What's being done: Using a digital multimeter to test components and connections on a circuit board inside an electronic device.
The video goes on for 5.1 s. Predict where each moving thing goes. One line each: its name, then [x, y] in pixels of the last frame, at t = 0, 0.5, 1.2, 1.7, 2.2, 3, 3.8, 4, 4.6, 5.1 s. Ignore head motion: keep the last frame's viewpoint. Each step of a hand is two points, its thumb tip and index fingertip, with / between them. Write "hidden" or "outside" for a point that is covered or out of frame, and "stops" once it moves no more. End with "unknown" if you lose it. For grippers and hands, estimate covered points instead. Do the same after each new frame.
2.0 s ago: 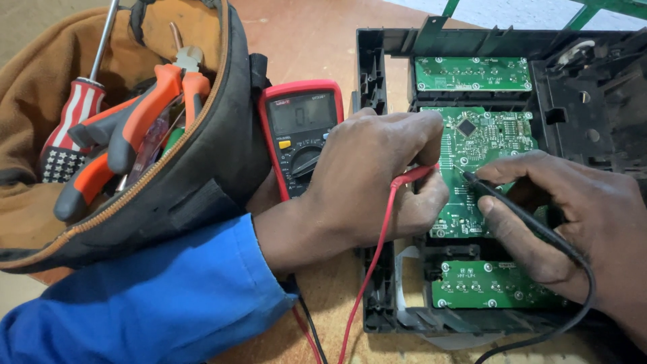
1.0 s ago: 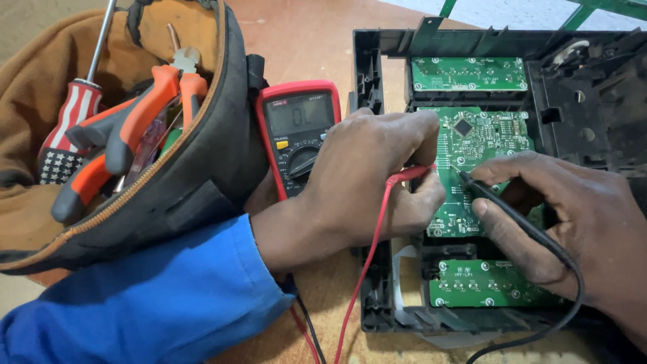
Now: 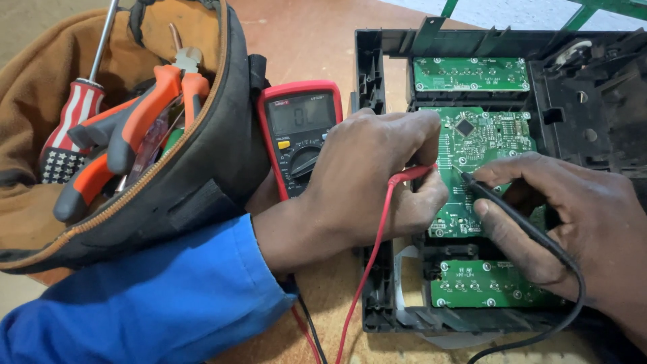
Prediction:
red multimeter probe: [412, 174] [412, 172] [413, 176] [413, 175] [413, 175] [412, 174] [413, 174] [422, 183] [425, 189] [424, 191]
black multimeter probe: [511, 210] [510, 211] [509, 214] [509, 218] [507, 219] [512, 213] [520, 212] [568, 210] [565, 214] [563, 215]
left hand: [436, 181]/[421, 174] [432, 182]/[420, 174] [433, 185]/[420, 175] [437, 184]/[423, 176] [435, 186]/[422, 174] [433, 184]/[419, 176] [437, 187]/[420, 175] [446, 194]/[434, 184] [447, 201]/[436, 194] [444, 204]/[435, 196]
right hand: [484, 221]/[477, 168] [481, 216]/[476, 170] [481, 218]/[476, 177] [479, 221]/[476, 177] [477, 217]/[477, 182] [478, 216]/[475, 177] [483, 204]/[482, 177] [521, 186]/[508, 186] [502, 189]/[496, 188] [498, 189]/[493, 192]

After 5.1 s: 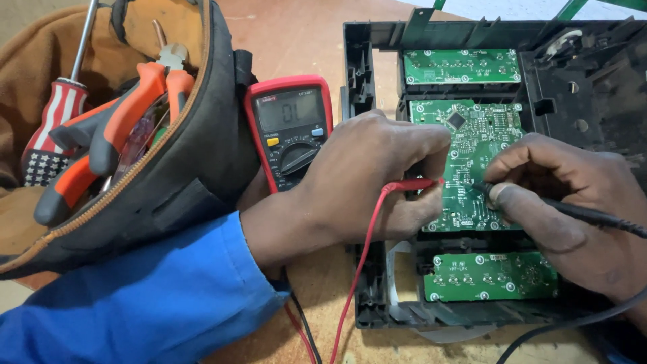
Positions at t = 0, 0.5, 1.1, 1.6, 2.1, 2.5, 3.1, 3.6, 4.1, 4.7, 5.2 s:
left hand: [435, 197]/[425, 189] [434, 199]/[425, 190] [436, 200]/[424, 187] [433, 200]/[425, 184] [438, 201]/[427, 192] [436, 196]/[425, 192] [437, 201]/[423, 189] [446, 191]/[438, 190] stops
right hand: [490, 181]/[485, 184] [491, 181]/[487, 186] [487, 184]/[485, 190] [485, 188]/[482, 189] [496, 184]/[490, 190] [496, 180]/[491, 191] [497, 183]/[489, 192] [497, 185]/[491, 194] [494, 184]/[488, 191] [497, 183]/[493, 197] [498, 188]/[494, 202]

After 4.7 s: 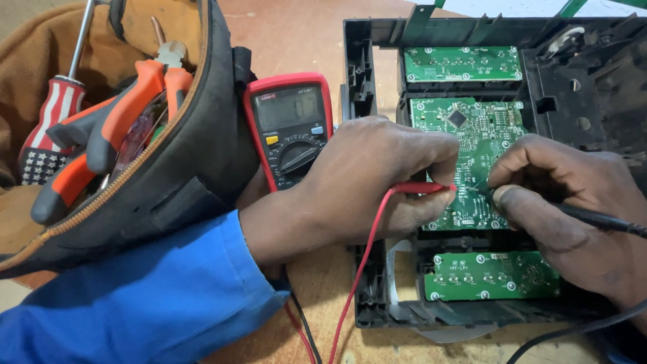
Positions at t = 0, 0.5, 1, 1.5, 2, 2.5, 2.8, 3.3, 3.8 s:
right hand: [498, 181]/[494, 195] [499, 186]/[495, 200] [501, 175]/[499, 203] [501, 186]/[496, 202] [500, 190]/[495, 204] [501, 188]/[497, 205] [505, 187]/[498, 205] [500, 187]/[497, 206] [499, 189]/[498, 210]

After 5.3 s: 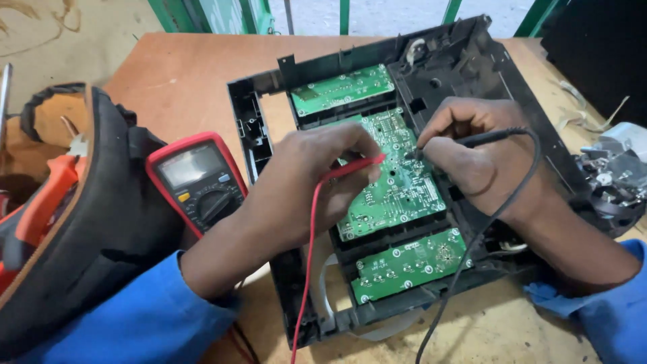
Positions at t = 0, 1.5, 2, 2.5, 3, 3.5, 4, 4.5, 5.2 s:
red multimeter probe: [356, 166] [370, 169] [370, 171] [369, 172] [377, 183] [378, 179] stops
black multimeter probe: [470, 142] [483, 146] [484, 140] [483, 142] [490, 139] [490, 140] [483, 142] stops
left hand: [381, 171]/[372, 167] [377, 174]/[381, 168] [381, 172]/[383, 169] [378, 175]/[380, 170] [398, 190]/[394, 177] [384, 187]/[395, 173] [383, 177]/[379, 170] [384, 178]/[377, 177] [385, 183]/[381, 175]
right hand: [429, 144]/[419, 150] [444, 144]/[434, 155] [454, 133]/[438, 147] [448, 130]/[439, 148] [457, 134]/[454, 154] [455, 133]/[453, 154] [449, 135]/[439, 150] stops

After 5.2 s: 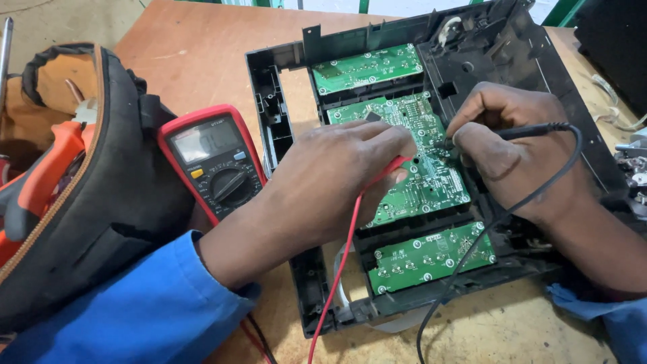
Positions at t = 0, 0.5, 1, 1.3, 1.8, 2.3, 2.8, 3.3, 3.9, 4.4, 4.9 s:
black multimeter probe: [497, 134] [497, 138] [497, 139] [497, 139] [493, 144] [491, 145] stops
left hand: [398, 175]/[394, 166] [384, 166]/[394, 165] [377, 160]/[385, 172] [385, 164]/[388, 173] stops
right hand: [463, 125]/[453, 143] [463, 128]/[451, 147] [459, 130]/[453, 149] [465, 130]/[453, 148] [458, 138]/[451, 153] [454, 137]/[448, 155] [452, 137]/[447, 154] [452, 137]/[445, 153] [454, 139]/[448, 156] [453, 143]/[447, 154] [452, 137]/[447, 153]

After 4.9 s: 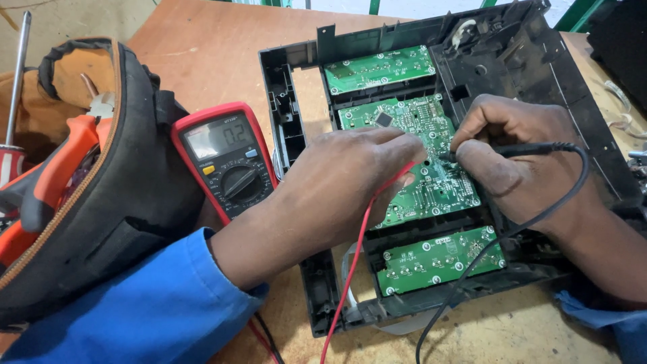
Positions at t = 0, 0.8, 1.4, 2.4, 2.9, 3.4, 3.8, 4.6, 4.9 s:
left hand: [395, 167]/[399, 173] [398, 167]/[400, 173] [396, 171]/[396, 177] [405, 179]/[398, 181] stops

